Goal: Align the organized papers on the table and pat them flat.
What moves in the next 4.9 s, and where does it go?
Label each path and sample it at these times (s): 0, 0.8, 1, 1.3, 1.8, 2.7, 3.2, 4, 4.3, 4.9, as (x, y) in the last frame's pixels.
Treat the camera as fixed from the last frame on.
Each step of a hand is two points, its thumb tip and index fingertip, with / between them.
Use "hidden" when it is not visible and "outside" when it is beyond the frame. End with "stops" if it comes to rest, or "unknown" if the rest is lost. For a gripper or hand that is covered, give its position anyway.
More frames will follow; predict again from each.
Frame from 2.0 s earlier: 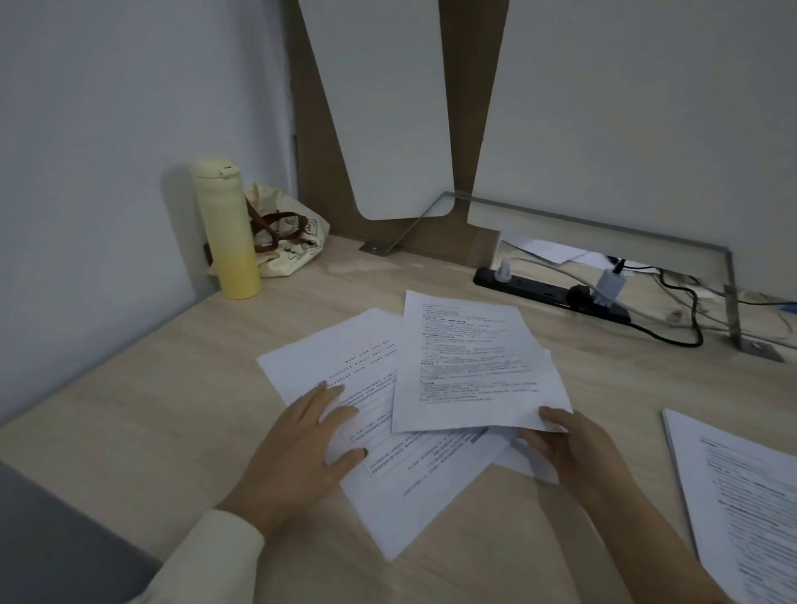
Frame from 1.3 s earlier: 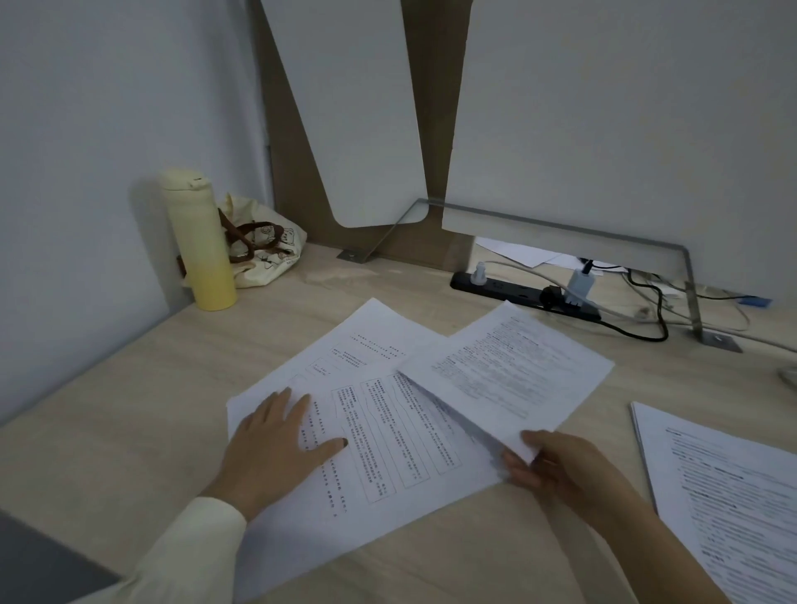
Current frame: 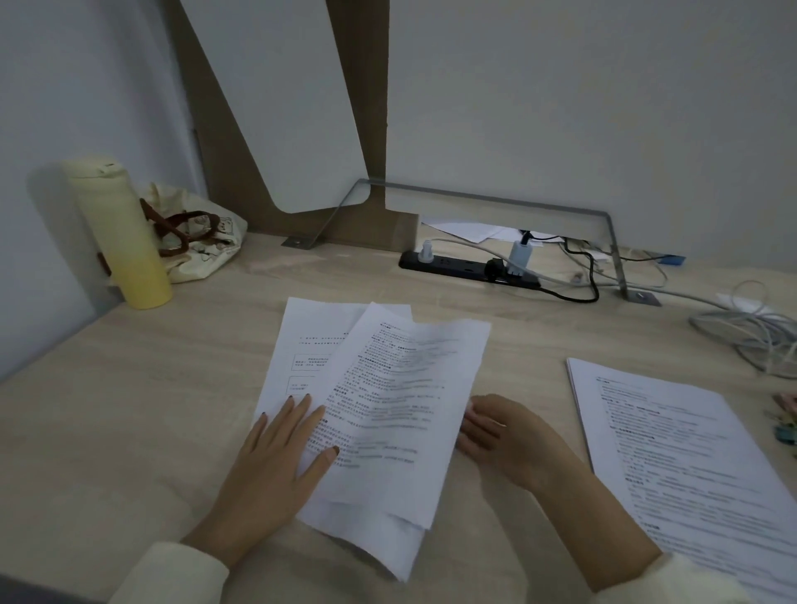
sheaf of printed papers: (392, 417) (481, 369) (494, 363) (491, 349) (462, 402) (371, 387) (367, 405) (367, 427) (368, 428) (361, 430)
single printed sheet: (311, 349) (328, 379) (336, 406) (289, 399) (324, 411) hidden hidden hidden hidden hidden
left hand: (326, 457)/(323, 391) (314, 451)/(308, 392) (305, 443)/(308, 394) (360, 413)/(342, 369) (287, 419)/(327, 387) (302, 374)/(309, 361) (269, 378)/(288, 373) (265, 402)/(279, 373) (268, 400)/(290, 379) (265, 400)/(292, 381)
right hand: (455, 396)/(472, 407) (539, 401)/(530, 376) (554, 393)/(550, 387) (549, 376)/(541, 354) (527, 377)/(510, 363) (436, 358)/(422, 356) (464, 383)/(477, 394) (477, 388)/(471, 356) (470, 387)/(454, 370) (426, 386)/(419, 376)

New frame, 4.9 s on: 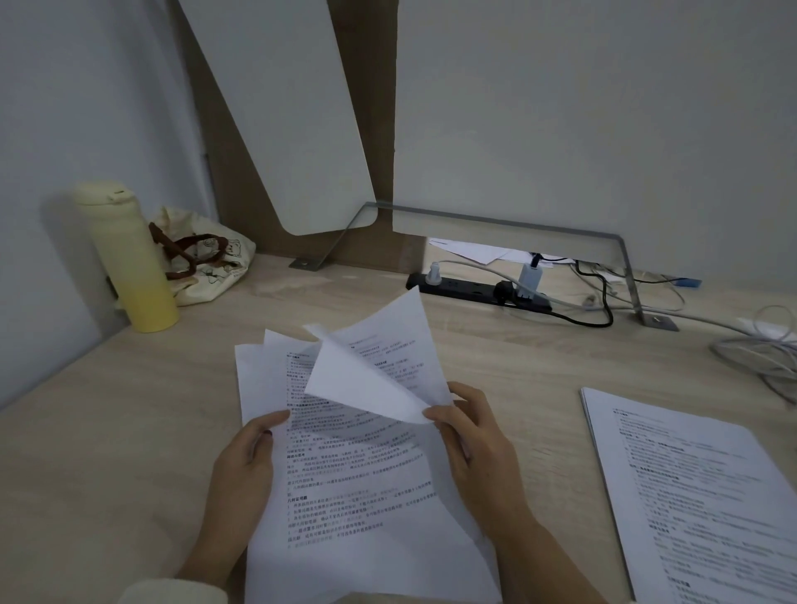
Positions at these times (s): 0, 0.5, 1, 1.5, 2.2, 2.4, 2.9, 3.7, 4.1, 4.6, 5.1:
sheaf of printed papers: (364, 467) (362, 462) (361, 456) (360, 281) (420, 354) (513, 399) (758, 549) (567, 493) (537, 500) (560, 351) (553, 355)
left hand: (265, 432)/(293, 413) (265, 424)/(254, 381) (314, 425)/(307, 391) (303, 309)/(281, 261) (372, 379)/(378, 368) (453, 375)/(454, 349) (674, 500)/(690, 485) (500, 427)/(501, 421) (471, 440)/(492, 433) (481, 344)/(481, 321) (482, 370)/(470, 326)
right hand: (432, 422)/(424, 410) (450, 404)/(441, 386) (422, 390)/(406, 382) (446, 326)/(425, 307) (491, 373)/(477, 370) (600, 386)/(585, 378) outside (661, 499)/(674, 505) (592, 485)/(573, 461) (658, 396)/(638, 356) (611, 397)/(594, 375)

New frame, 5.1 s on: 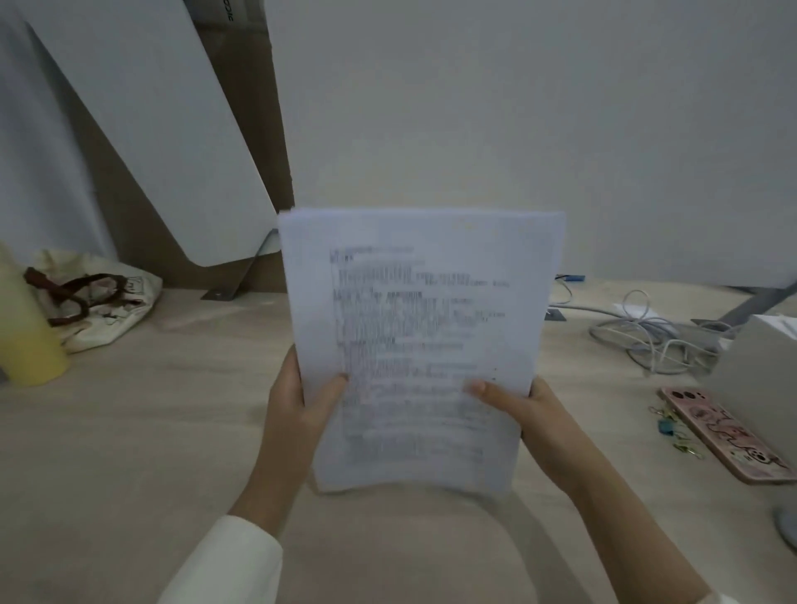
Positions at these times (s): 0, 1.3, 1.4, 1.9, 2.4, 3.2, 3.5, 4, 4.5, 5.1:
sheaf of printed papers: (417, 355) (432, 372) (431, 365) (442, 372) (436, 377) (373, 402) (386, 386) (397, 419) (418, 362) (398, 361)
left hand: (355, 377)/(341, 338) (354, 266)/(370, 276) (351, 257)/(372, 270) (513, 288)/(494, 237) (490, 272)/(479, 249) (271, 419)/(285, 388) (288, 400)/(297, 369) (300, 442)/(316, 405) (286, 339)/(318, 338) (319, 343)/(322, 313)
right hand: (467, 384)/(456, 367) (471, 414)/(458, 398) (480, 400)/(462, 387) (488, 404)/(467, 393) (485, 407)/(464, 394) (480, 391)/(466, 376) (485, 404)/(469, 371) (474, 432)/(466, 403) (464, 415)/(455, 390) (484, 395)/(465, 352)

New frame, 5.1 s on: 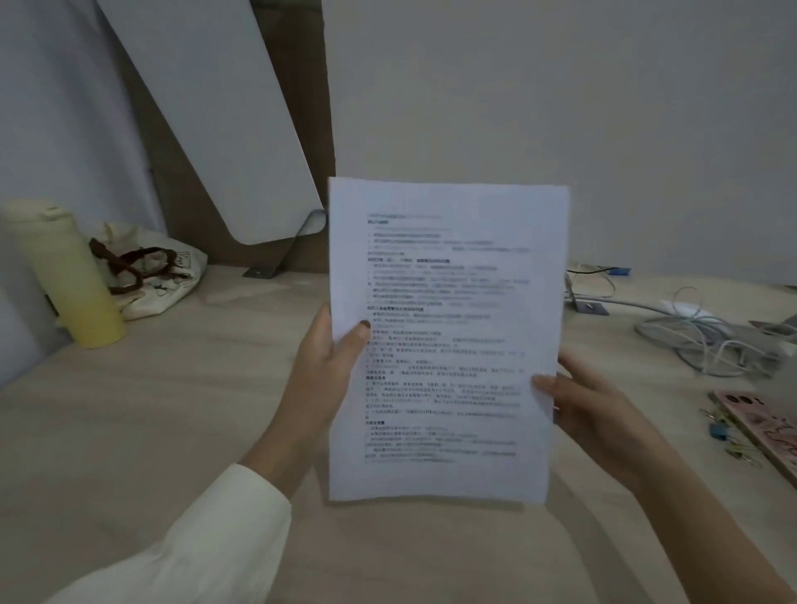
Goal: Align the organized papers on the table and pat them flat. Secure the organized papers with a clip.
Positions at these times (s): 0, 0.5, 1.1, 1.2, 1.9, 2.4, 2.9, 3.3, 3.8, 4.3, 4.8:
sheaf of printed papers: (445, 342) (471, 330) (466, 423) (471, 442) (490, 481) (512, 477) (506, 460) (452, 455) (448, 463) (444, 457) (448, 449)
yellow binder clip: hidden hidden hidden hidden hidden hidden hidden hidden (476, 355) (422, 381) (421, 385)
teal binder clip: (719, 430) (719, 430) (719, 430) (719, 430) (719, 430) (709, 425) (643, 411) (617, 410) (584, 408) (550, 407) (550, 407)
left hand: (366, 320)/(370, 290) (383, 365)/(386, 352) (398, 408)/(403, 397) (402, 422)/(413, 416) (420, 378)/(420, 386) (448, 377)/(443, 389) (443, 370)/(446, 382) (389, 368)/(389, 375) (379, 375)/(381, 382) (380, 378)/(383, 381) (374, 357)/(374, 374)
right hand: (532, 382)/(513, 338) (528, 389)/(517, 359) (537, 423)/(519, 401) (538, 445)/(518, 422) (623, 440)/(613, 433) (694, 424)/(714, 402) (627, 403)/(625, 386) (548, 393)/(538, 379) (470, 343)/(468, 340) (416, 376)/(414, 368) (412, 383)/(402, 368)

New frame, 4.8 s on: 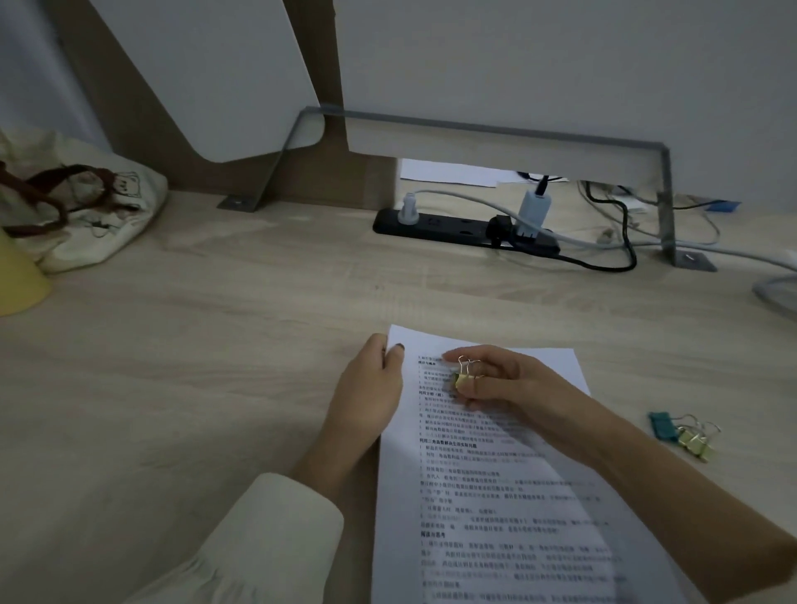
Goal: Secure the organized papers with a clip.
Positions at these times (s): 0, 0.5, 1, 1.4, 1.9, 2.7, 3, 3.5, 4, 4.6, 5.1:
sheaf of printed papers: (504, 479) (503, 473) (505, 474) (505, 458) (500, 450) (496, 463) (511, 489) (518, 503) (515, 498) (516, 478) (516, 464)
yellow binder clip: (464, 380) (421, 336) (416, 331) (412, 314) (413, 314) (422, 341) stops
teal binder clip: (663, 426) (663, 426) (663, 426) (663, 426) (663, 426) (663, 426) (663, 426) (669, 435) (617, 360) (506, 343) (503, 332)
left hand: (396, 338)/(396, 359) (403, 339)/(404, 363) (403, 339)/(408, 354) (404, 342)/(410, 362) (406, 338)/(413, 354) (402, 340)/(410, 349) (407, 349)/(411, 333) (431, 337)/(424, 346) (434, 349)/(439, 361) (445, 350)/(444, 354) (448, 346)/(449, 352)
right hand: (457, 389)/(440, 362) (427, 343)/(426, 332) (422, 337)/(426, 323) (425, 312)/(430, 315) (417, 307)/(424, 310) (435, 291)/(424, 288) (591, 344)/(581, 351) (633, 414)/(664, 409) (619, 350)/(620, 377) (504, 344)/(498, 328) (502, 338)/(515, 324)

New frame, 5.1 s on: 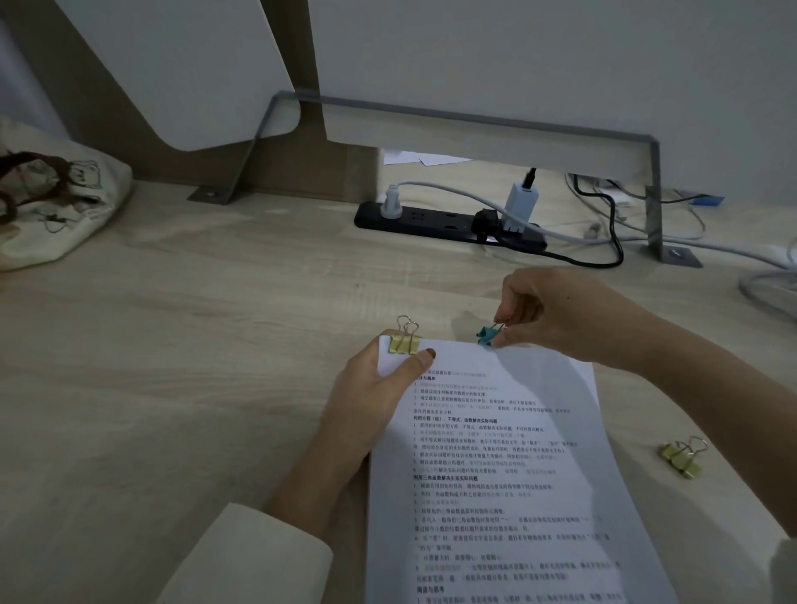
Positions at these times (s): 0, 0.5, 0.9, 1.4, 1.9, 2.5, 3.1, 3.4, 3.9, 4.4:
sheaf of printed papers: (501, 476) (502, 474) (504, 474) (486, 485) (490, 502) (490, 497) (496, 492) (493, 489) (491, 502) (501, 515)
teal binder clip: (488, 335) (488, 340) (498, 345) (461, 354) (461, 354) (461, 354) hidden hidden hidden hidden
yellow binder clip: (681, 458) (681, 458) (681, 458) (681, 458) (689, 459) (644, 410) (589, 375) (589, 361) (572, 362) (579, 372)
left hand: (430, 351)/(431, 357) (435, 350)/(439, 357) (438, 351)/(440, 349) (403, 349)/(387, 326) (473, 380)/(447, 328) (470, 364)/(456, 328) (545, 376)/(525, 334) (558, 382)/(513, 340) (540, 367)/(532, 368) (561, 380)/(551, 362)
right hand: (486, 342)/(500, 327) (485, 346)/(499, 331) (493, 347)/(501, 333) (565, 338)/(559, 342) (664, 452)/(682, 442) (643, 399)/(646, 415) (589, 374)/(584, 358) (589, 367)/(595, 354) (569, 356)/(568, 350) (564, 362)/(577, 356)

